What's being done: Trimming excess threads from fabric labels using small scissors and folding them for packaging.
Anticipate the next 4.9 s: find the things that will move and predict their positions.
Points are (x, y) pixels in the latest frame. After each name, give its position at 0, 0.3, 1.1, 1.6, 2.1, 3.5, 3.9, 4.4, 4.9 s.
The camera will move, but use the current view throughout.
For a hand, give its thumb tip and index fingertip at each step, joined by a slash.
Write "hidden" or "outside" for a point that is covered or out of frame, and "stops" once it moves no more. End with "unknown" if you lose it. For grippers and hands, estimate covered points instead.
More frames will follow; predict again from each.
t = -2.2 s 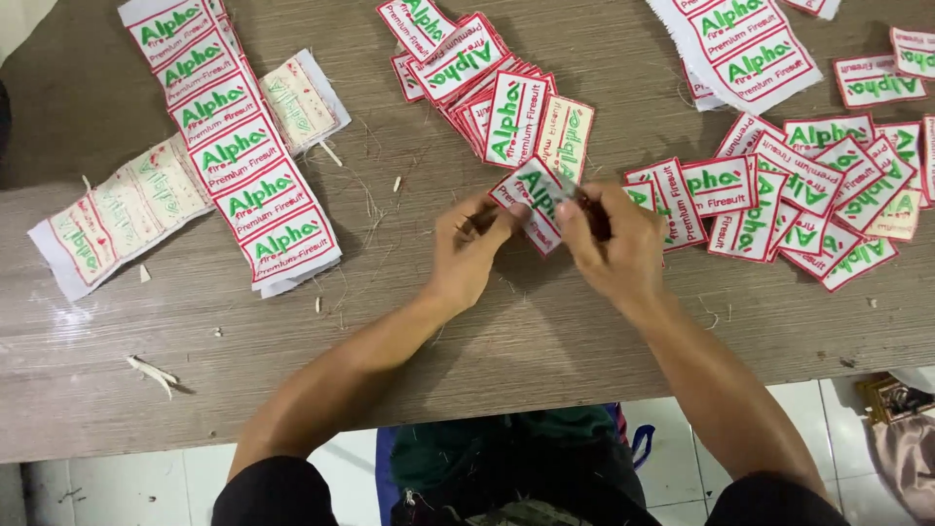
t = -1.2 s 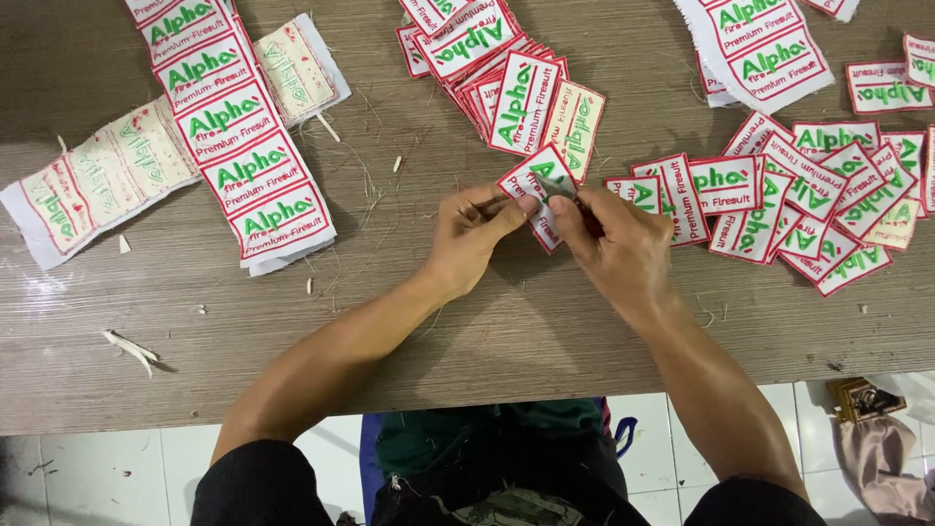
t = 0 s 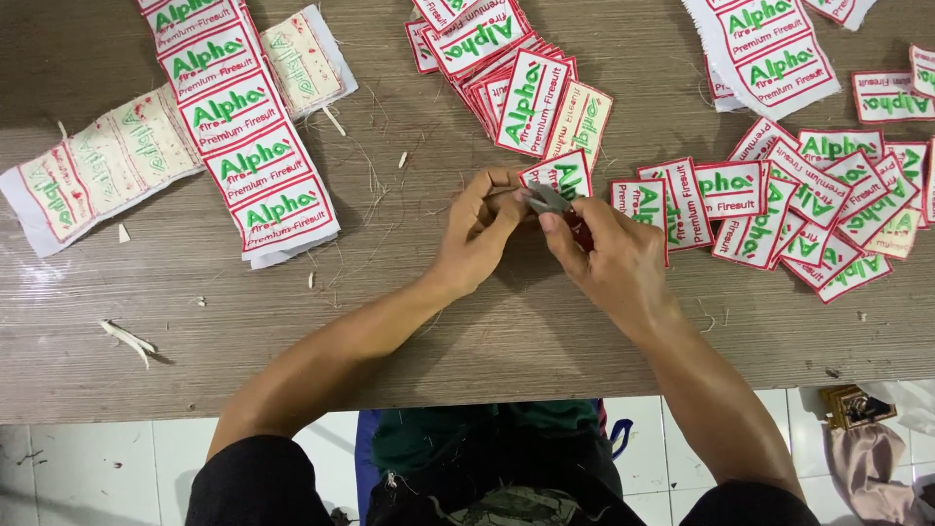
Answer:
small red-handled thread snips: (558, 206) (557, 204) (602, 214) (552, 239) (703, 191) (577, 207) (569, 209) (586, 208) (624, 207)
white Alpha label with red border: (558, 187) (563, 189) (565, 216) (556, 252) (562, 236) (560, 187) (556, 186) (558, 200) (572, 211)
left hand: (522, 194)/(534, 181) (532, 200)/(541, 190) (538, 208)/(541, 201) (534, 229)/(551, 220) (533, 216)/(540, 210) (534, 200)/(532, 193) (532, 198)/(532, 194) (537, 200)/(542, 184) (495, 166)/(507, 161)
right hand: (548, 217)/(573, 223) (545, 216)/(571, 226) (562, 221)/(599, 213) (571, 212)/(558, 209) (684, 165)/(662, 185) (553, 206)/(582, 216) (551, 211)/(578, 223) (566, 204)/(589, 217) (597, 191)/(601, 213)

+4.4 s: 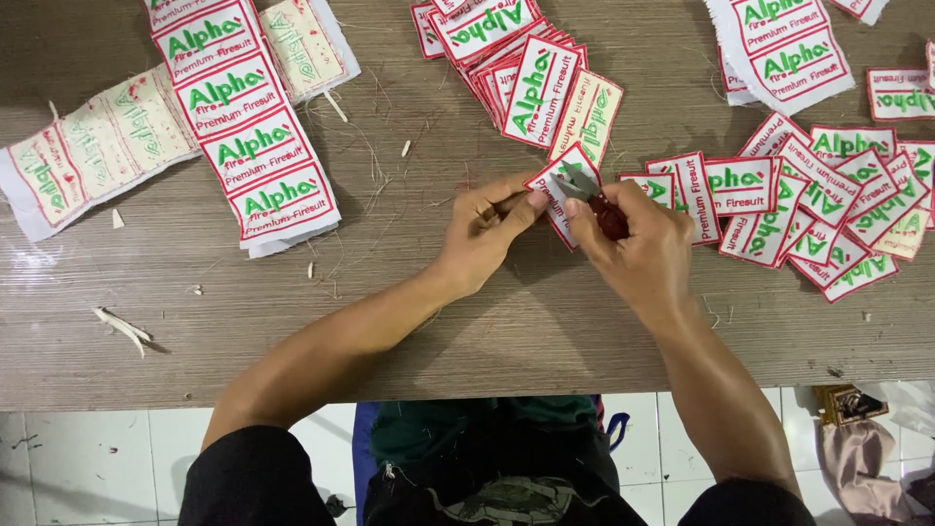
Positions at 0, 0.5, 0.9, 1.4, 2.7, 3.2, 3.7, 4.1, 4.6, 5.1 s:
small red-handled thread snips: (595, 202) (633, 201) (564, 242) (617, 201) (616, 206) (616, 200) (564, 217) (691, 161) (650, 162) (635, 157)
left hand: (545, 192)/(550, 176) (503, 156)/(515, 152) (539, 187)/(548, 166) (546, 188)/(548, 173) (557, 201)/(551, 171) (536, 176)/(542, 156) (544, 191)/(548, 172) (533, 184)/(536, 165) (542, 210)/(558, 199) (552, 187)/(541, 183)
right hand: (574, 198)/(597, 211) (606, 184)/(609, 208) (575, 210)/(560, 192) (580, 210)/(628, 172) (586, 196)/(603, 201) (593, 182)/(596, 199) (566, 197)/(565, 190) (680, 133)/(636, 125) (588, 153)/(597, 144) (573, 171)/(588, 162)

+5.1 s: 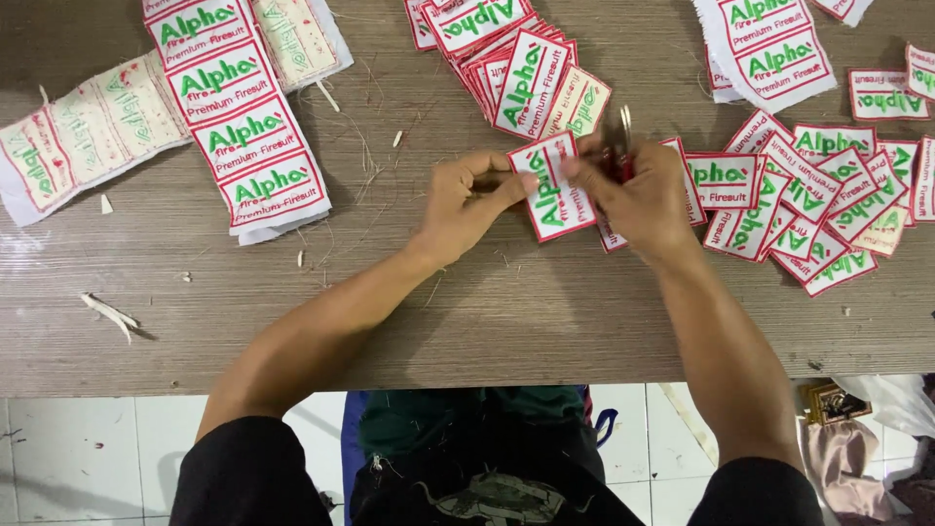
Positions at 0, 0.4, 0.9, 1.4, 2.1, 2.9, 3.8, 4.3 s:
small red-handled thread snips: (622, 149) (610, 178) (589, 170) (583, 176) (581, 182) (587, 183) (605, 184) (604, 178)
white Alpha label with red border: (555, 186) (537, 163) (534, 150) (538, 151) (536, 151) (545, 151) (549, 165) (550, 164)
left hand: (540, 177)/(530, 174) (528, 163)/(524, 152) (525, 169)/(522, 138) (525, 170)/(519, 141) (526, 169)/(528, 147) (530, 186)/(523, 139) (530, 192)/(536, 151) (474, 163)/(463, 90)
right hand: (562, 163)/(576, 154) (563, 178)/(574, 184) (566, 168)/(587, 158) (560, 175)/(587, 164) (558, 179)/(585, 169) (570, 182)/(585, 179) (570, 181)/(576, 191) (566, 186)/(573, 200)

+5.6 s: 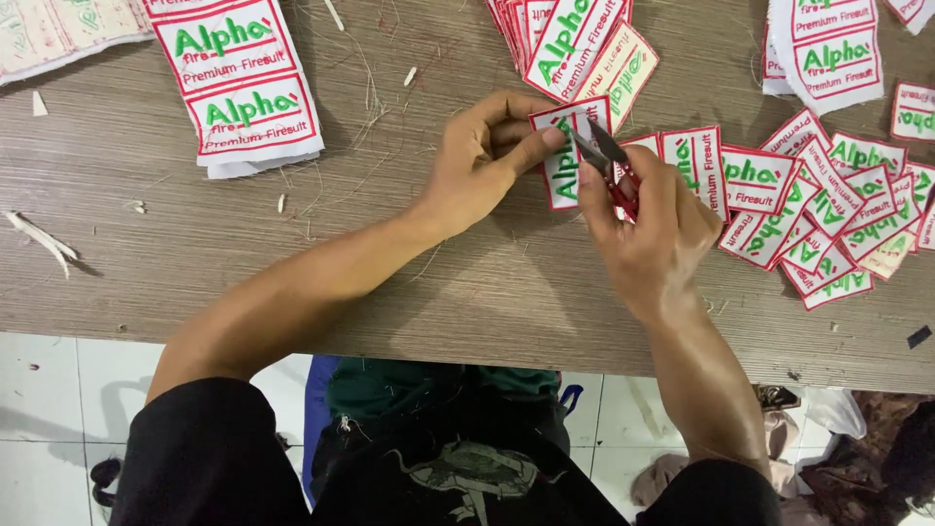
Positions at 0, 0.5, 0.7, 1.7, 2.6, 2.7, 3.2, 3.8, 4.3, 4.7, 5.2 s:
small red-handled thread snips: (611, 167) (605, 162) (610, 163) (608, 171) (619, 160) (631, 138) (614, 171) (613, 173) (626, 169) (625, 167) (619, 169)
white Alpha label with red border: (576, 153) (581, 155) (583, 157) (582, 167) (584, 174) (582, 172) (581, 168) (582, 171) (577, 164) (578, 168) (564, 179)
left hand: (559, 138)/(555, 120) (551, 140)/(559, 134) (553, 141)/(560, 134) (558, 134)/(566, 146) (560, 147)/(576, 138) (558, 143)/(573, 132) (550, 142)/(566, 128) (557, 147)/(571, 132) (555, 132)/(571, 100) (554, 144)/(579, 98) (570, 159)/(569, 92)
right hand: (589, 168)/(625, 155) (584, 164)/(618, 159) (586, 164)/(619, 158) (593, 163)/(607, 178) (606, 154)/(618, 171) (638, 148)/(622, 170) (597, 161)/(611, 177) (603, 162)/(614, 183) (611, 162)/(631, 176) (606, 164)/(628, 174) (598, 169)/(624, 175)

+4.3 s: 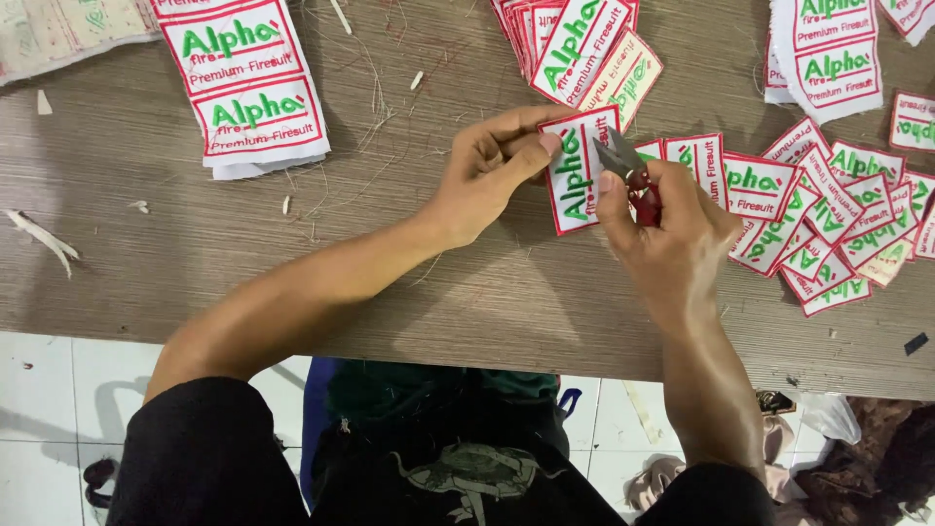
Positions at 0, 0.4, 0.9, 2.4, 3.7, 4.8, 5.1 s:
small red-handled thread snips: (630, 174) (628, 172) (622, 174) (618, 187) (633, 169) (633, 184) (663, 156)
white Alpha label with red border: (581, 169) (582, 173) (568, 184) (564, 202) (574, 139) (574, 142) (585, 164)
left hand: (560, 137)/(576, 106) (558, 149)/(584, 104) (574, 164)/(574, 98) (567, 129)/(572, 108) (570, 164)/(576, 135) (573, 165)/(575, 127) (582, 185)/(587, 153)
right hand: (615, 167)/(634, 181) (610, 169)/(631, 179) (602, 174)/(626, 180) (585, 185)/(597, 196) (612, 163)/(641, 158) (610, 172)/(631, 183) (620, 155)/(636, 179)

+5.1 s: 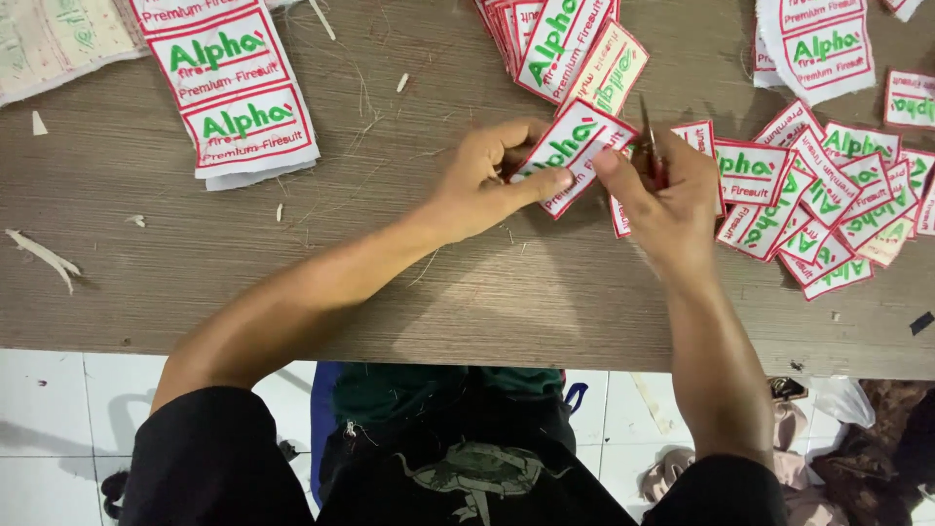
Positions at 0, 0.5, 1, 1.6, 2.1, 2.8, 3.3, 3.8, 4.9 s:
small red-handled thread snips: (652, 146) (746, 118) (736, 124) (727, 124) (823, 124) (716, 109) (645, 93) (676, 103) (600, 163)
white Alpha label with red border: (574, 158) (645, 115) (633, 128) (624, 131) (757, 189) (769, 185) (778, 182) stops
cream-backed Alpha label: (606, 72) (606, 72) (606, 72) (606, 72) (606, 72) (606, 72) (605, 113) (607, 117) (601, 102)
left hand: (569, 178)/(573, 147) (578, 214)/(576, 226) (514, 131)/(545, 165) (525, 132)/(544, 181) (537, 139)/(542, 187) (533, 126)/(540, 131) (539, 113)/(540, 85) (561, 174)/(559, 159) (533, 124)/(544, 112)
right hand: (608, 147)/(626, 170) (687, 105)/(692, 161) (676, 114)/(674, 144) (668, 114)/(671, 148) (789, 150)/(835, 189) (695, 98)/(702, 120) (614, 86)/(635, 86) (647, 89)/(640, 97) (580, 161)/(606, 147)

